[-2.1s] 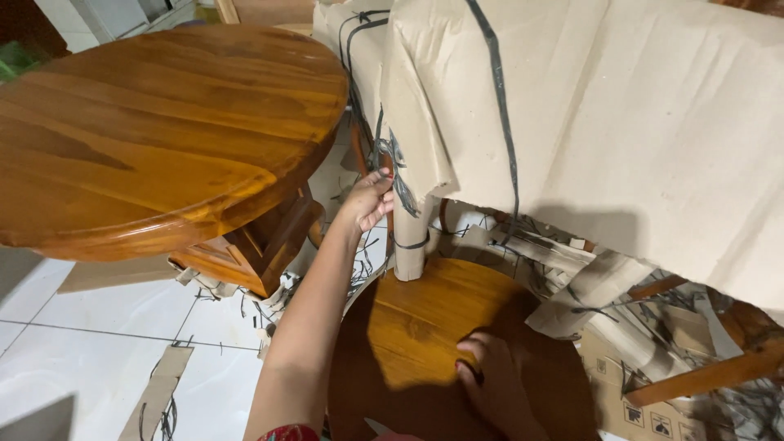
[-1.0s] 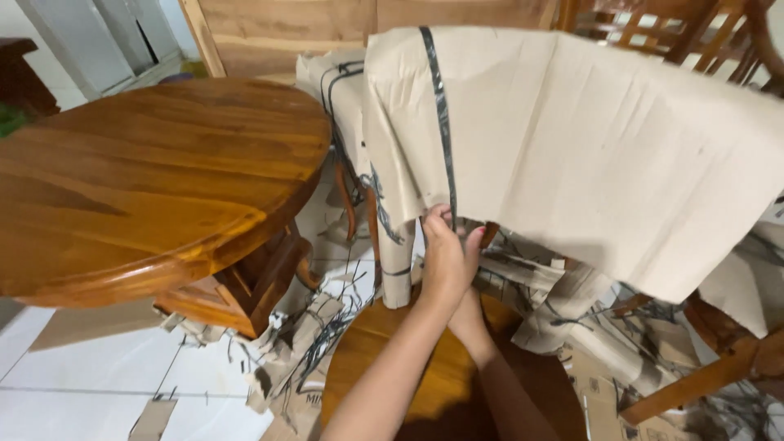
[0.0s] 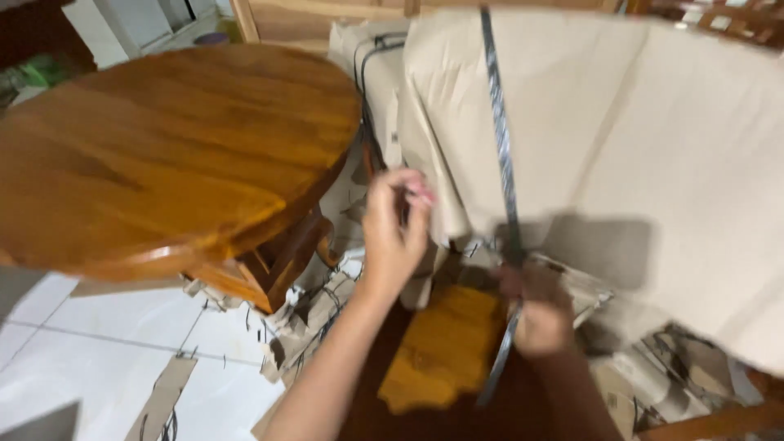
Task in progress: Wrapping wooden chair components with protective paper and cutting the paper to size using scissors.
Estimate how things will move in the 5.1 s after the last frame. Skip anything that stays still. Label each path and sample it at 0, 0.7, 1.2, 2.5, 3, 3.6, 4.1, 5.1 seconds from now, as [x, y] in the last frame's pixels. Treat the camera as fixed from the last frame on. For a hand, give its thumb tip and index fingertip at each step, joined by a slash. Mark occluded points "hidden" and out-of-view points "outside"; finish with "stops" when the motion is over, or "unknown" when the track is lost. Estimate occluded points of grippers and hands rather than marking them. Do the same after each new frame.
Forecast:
black plastic tie strap: [506, 172] [515, 150] outside outside outside outside [510, 3] outside
left hand: [422, 193]/[421, 181] [470, 145]/[505, 123] [470, 124]/[498, 99] [492, 37]/[476, 51] outside/[464, 24] outside/[470, 26] [486, 26]/[504, 18] [476, 35]/[478, 8]
right hand: [521, 278]/[505, 271] [566, 357]/[518, 320] outside outside [460, 119]/[474, 102] [486, 62]/[492, 66] [493, 41]/[493, 36] [481, 54]/[475, 70]

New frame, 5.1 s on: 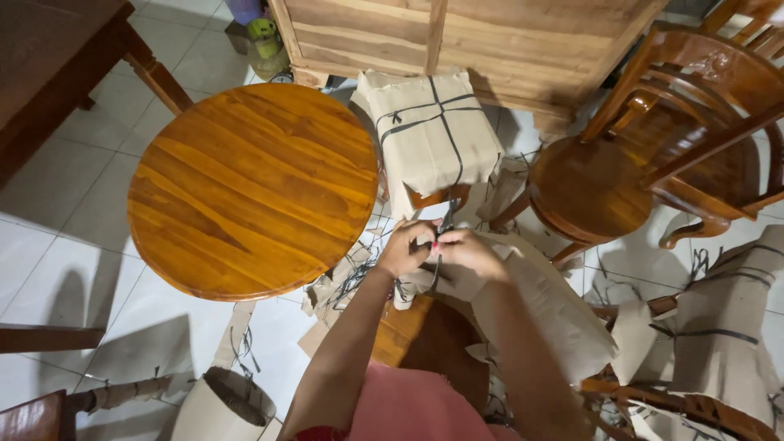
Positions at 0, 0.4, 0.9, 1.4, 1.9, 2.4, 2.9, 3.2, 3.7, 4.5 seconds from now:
black plastic tie strap: [437, 245] [438, 236] [433, 242] [434, 251] [433, 250] [433, 256] [437, 265] [428, 255] [428, 249] [426, 234]
left hand: [432, 247]/[433, 240] [425, 225]/[425, 236] [428, 192]/[434, 201] [410, 187]/[419, 193] [435, 237]/[399, 225] [409, 225]/[398, 226] [433, 227]/[424, 221] [420, 209]/[425, 212] [417, 197]/[422, 198] [425, 227]/[431, 220]
right hand: [435, 250]/[436, 242] [444, 243]/[445, 239] [435, 261]/[429, 268] [439, 283]/[436, 288] [439, 282]/[441, 290] [438, 283]/[444, 295] [439, 290]/[438, 292] [441, 277]/[441, 283] [437, 282]/[434, 286] [423, 243]/[438, 262]

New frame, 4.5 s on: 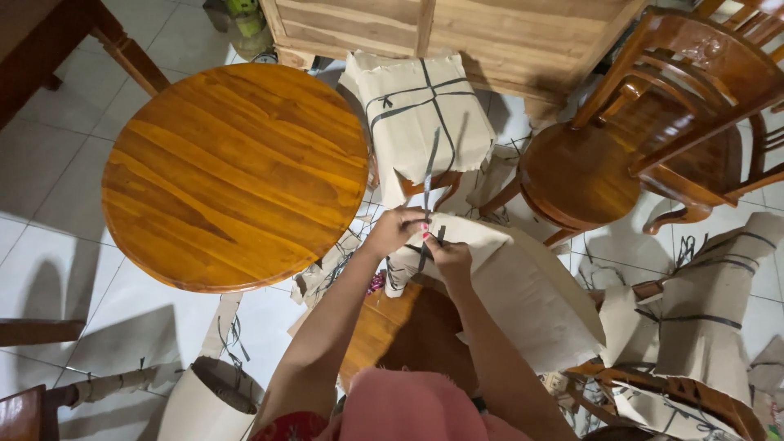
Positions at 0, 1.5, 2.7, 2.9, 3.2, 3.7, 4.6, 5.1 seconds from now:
left hand: [427, 224]/[432, 216] [430, 230]/[425, 236] [427, 234]/[430, 229] [424, 241]/[420, 217] [422, 233]/[407, 212] [426, 238]/[431, 228] [419, 211]/[415, 213] [408, 201]/[412, 200]
right hand: [423, 238]/[438, 258] [435, 224]/[438, 218] [436, 229]/[432, 223] [430, 230]/[426, 223] [433, 229]/[428, 226] [437, 230]/[435, 223] [436, 237]/[433, 233] [434, 261]/[429, 256]

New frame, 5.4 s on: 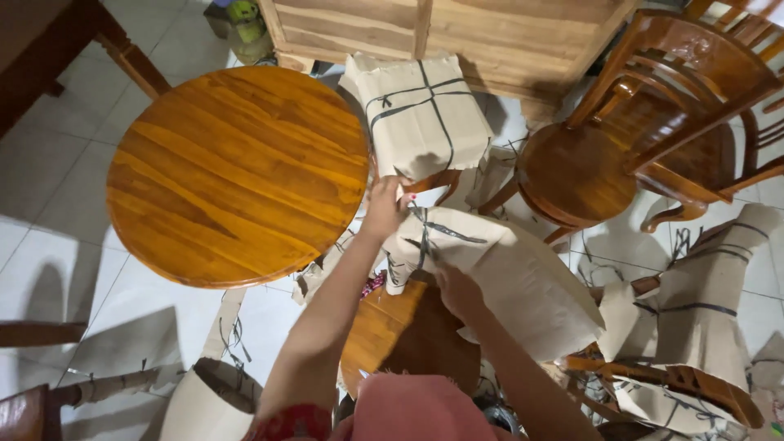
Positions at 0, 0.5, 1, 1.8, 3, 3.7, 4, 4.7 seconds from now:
scissors with black and red handles: [365, 374] [365, 374] [365, 374] [365, 374] [396, 396] outside [497, 432] [465, 371]
left hand: [414, 194]/[408, 181] [391, 387]/[386, 395] [355, 347]/[359, 337] [392, 285]/[420, 275] outside outside [396, 334]/[409, 323] [450, 218]/[460, 238]
right hand: [437, 272]/[439, 262] [454, 392]/[456, 391] [436, 428]/[438, 440] [442, 440]/outside [412, 411]/[415, 410] outside/[479, 435] [479, 428]/[484, 427] [473, 397]/[468, 391]

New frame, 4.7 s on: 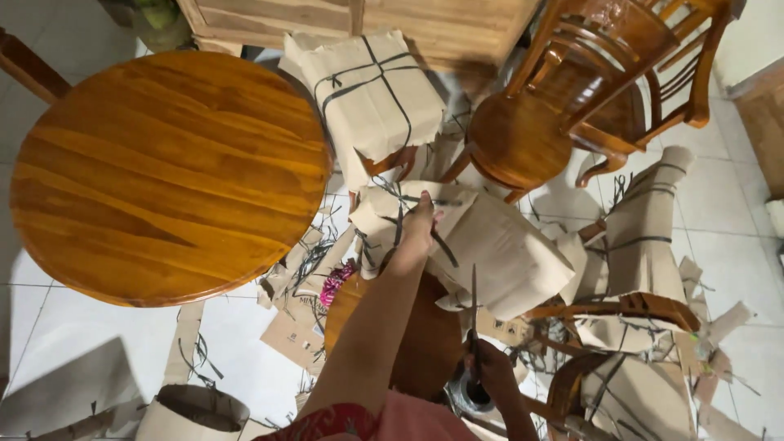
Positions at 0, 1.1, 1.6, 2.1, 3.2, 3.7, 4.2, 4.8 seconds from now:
black plastic tie strap: [407, 206] [396, 205] [395, 206] [397, 206] [390, 223] stops
scissors with black and red handles: [474, 331] [429, 243] [432, 243] [432, 245] [471, 368] [509, 437] outside [455, 440]
left hand: [426, 191]/[436, 210] [392, 231]/[402, 233] [394, 225]/[400, 237] [389, 235]/[398, 240] [436, 327]/[436, 332] [479, 412]/[473, 417] outside outside
right hand: [470, 358]/[464, 353] [426, 251]/[426, 274] [438, 243]/[433, 272] [436, 253]/[450, 267] [468, 368]/[466, 379] [496, 438]/[498, 439] outside outside

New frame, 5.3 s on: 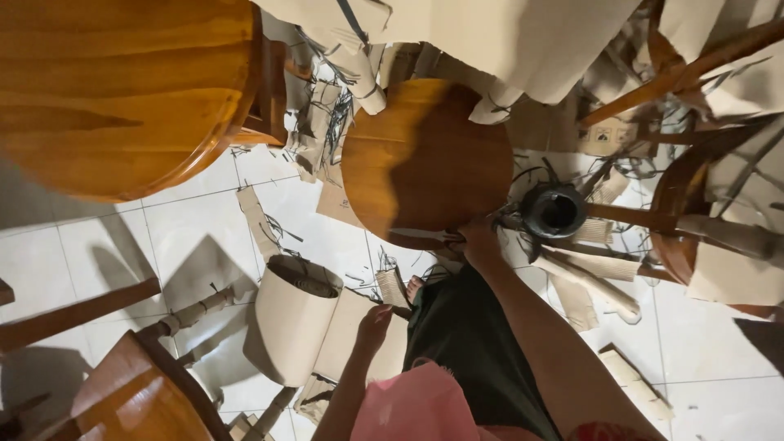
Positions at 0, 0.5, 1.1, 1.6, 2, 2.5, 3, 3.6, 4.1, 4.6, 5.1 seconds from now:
strand of black twine from a roll: hidden hidden [530, 171] [530, 171] [530, 171] [530, 171] [510, 190] [550, 179] [549, 215] [512, 258] [426, 292]
left hand: [391, 310]/[390, 306] [415, 304]/[419, 296] [468, 259]/[474, 251] [496, 228]/[508, 219] [565, 194]/[567, 185] [570, 272]/[553, 256] [512, 264]/[506, 257] [519, 260]/[512, 255] [519, 253]/[516, 252] [487, 233]/[496, 242] [383, 270]/[409, 266]
right hand: [463, 239]/[454, 228] [445, 231]/[443, 224] [511, 247]/[514, 231] [507, 211]/[505, 215] [568, 219]/[567, 218] [534, 243]/[541, 242] [495, 214]/[494, 210] [550, 181]/[556, 177] [538, 239]/[530, 240] [511, 278]/[512, 286] [586, 259]/[585, 256]

